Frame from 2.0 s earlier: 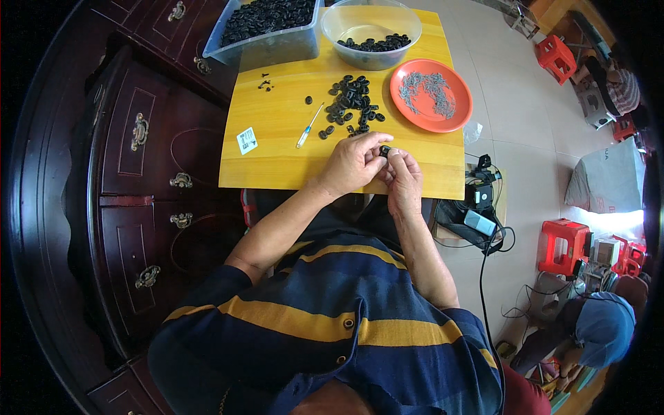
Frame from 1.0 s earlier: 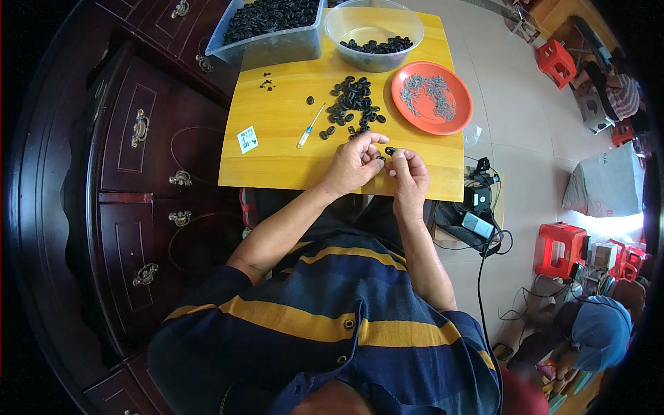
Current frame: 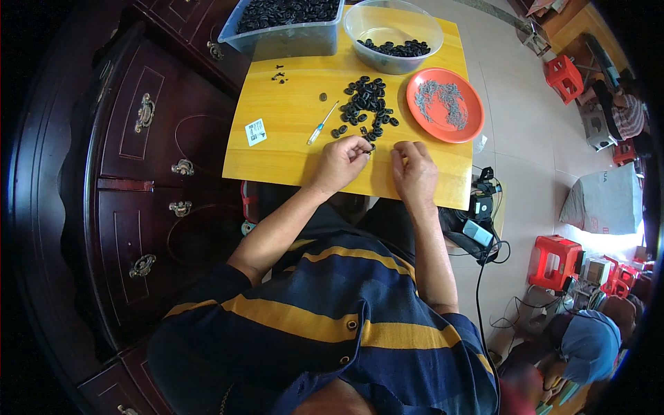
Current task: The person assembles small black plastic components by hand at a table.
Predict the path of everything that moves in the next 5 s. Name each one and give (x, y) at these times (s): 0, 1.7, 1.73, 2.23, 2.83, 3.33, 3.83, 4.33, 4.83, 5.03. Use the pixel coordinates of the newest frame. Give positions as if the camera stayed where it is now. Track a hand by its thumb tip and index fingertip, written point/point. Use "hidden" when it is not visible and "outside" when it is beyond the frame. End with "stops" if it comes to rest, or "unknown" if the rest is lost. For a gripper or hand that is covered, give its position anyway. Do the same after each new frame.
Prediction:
small black plastic insert: (370, 149) (394, 171) (394, 171) (394, 172) (394, 174) (395, 173) (395, 169) (394, 169) (393, 166) (389, 159)
left hand: (366, 155)/(367, 149) (390, 173)/(392, 167) (390, 174)/(392, 168) (390, 174)/(393, 169) (390, 175)/(392, 172) (391, 173)/(393, 171) (391, 169)/(391, 167) (391, 169)/(391, 168) (391, 166)/(392, 164) (386, 160)/(389, 155)
right hand: (398, 151)/(402, 148) (399, 176)/(402, 169) (399, 176)/(402, 170) (399, 176)/(403, 170) (398, 176)/(403, 172) (399, 177)/(403, 172) (403, 173)/(402, 173) (401, 170)/(402, 173) (410, 165)/(408, 162) (419, 148)/(419, 143)

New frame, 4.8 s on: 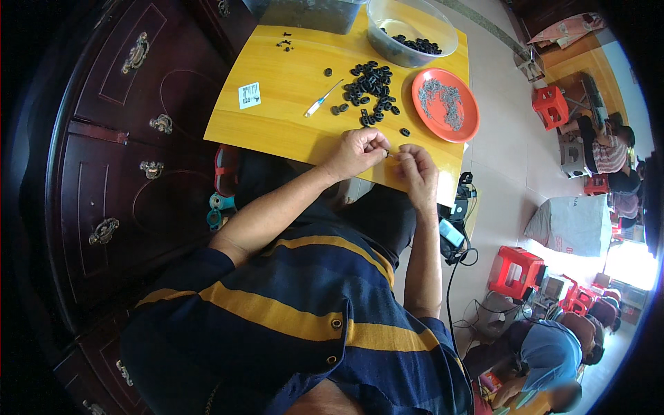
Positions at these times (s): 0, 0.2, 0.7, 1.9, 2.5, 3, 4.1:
black oval plastic shell: (405, 132) (405, 132) (407, 135) (392, 145) (393, 145) (384, 147) (394, 143)
small black plastic insert: (387, 154) (384, 145) stops
left hand: (384, 153)/(386, 151) (381, 146)/(385, 142) (380, 142)/(383, 138) stops
right hand: (404, 155)/(401, 152) (414, 140)/(414, 136) (408, 137)/(411, 138) (397, 150)/(395, 139) (397, 146)/(397, 142) (388, 150)/(386, 145) (399, 147)/(398, 143)

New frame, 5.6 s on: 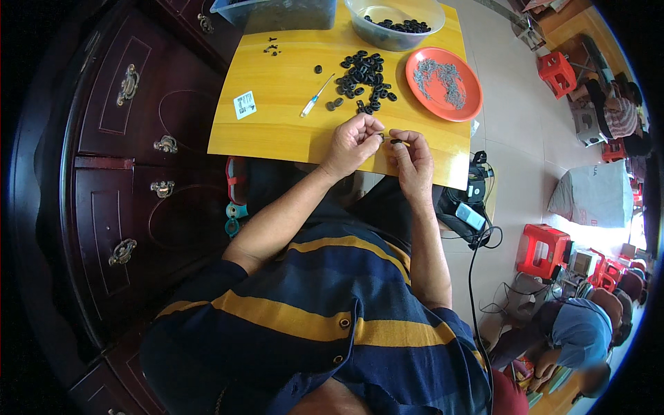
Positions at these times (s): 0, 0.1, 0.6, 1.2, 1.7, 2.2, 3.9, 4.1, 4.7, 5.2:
black oval plastic shell: (396, 142) (394, 141) (393, 140) (389, 139) (387, 137) (388, 142) (382, 149) (381, 148) (381, 143) (383, 138)
left hand: (380, 138)/(381, 131) (379, 138)/(379, 131) (381, 138)/(381, 132) (381, 138)/(381, 132) (382, 139)/(383, 130) (384, 147)/(390, 133) (380, 156)/(389, 142) (379, 155)/(388, 141) (379, 152)/(389, 137) (382, 147)/(388, 129)

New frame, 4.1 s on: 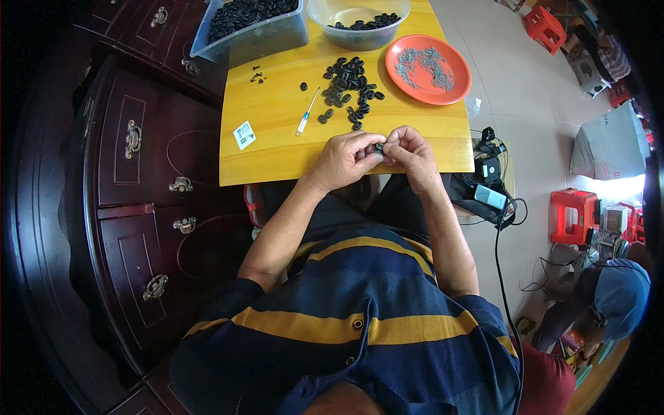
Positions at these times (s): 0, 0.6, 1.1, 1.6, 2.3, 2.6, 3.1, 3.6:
black oval plastic shell: (379, 148) (378, 144) (378, 138) (378, 142) (377, 141) (377, 143) (378, 131) (385, 125)
left hand: (378, 156)/(383, 141) (377, 153)/(383, 136) (379, 148)/(381, 128) (377, 152)/(379, 126) (373, 149)/(379, 135) (375, 149)/(380, 136) (379, 141)/(382, 125) (386, 134)/(388, 119)
right hand: (388, 147)/(390, 143) (385, 143)/(389, 139) (385, 141)/(389, 137) (386, 141)/(390, 137) (384, 139)/(387, 135) (384, 140)/(388, 136) (386, 129)/(391, 126) (392, 124)/(397, 122)

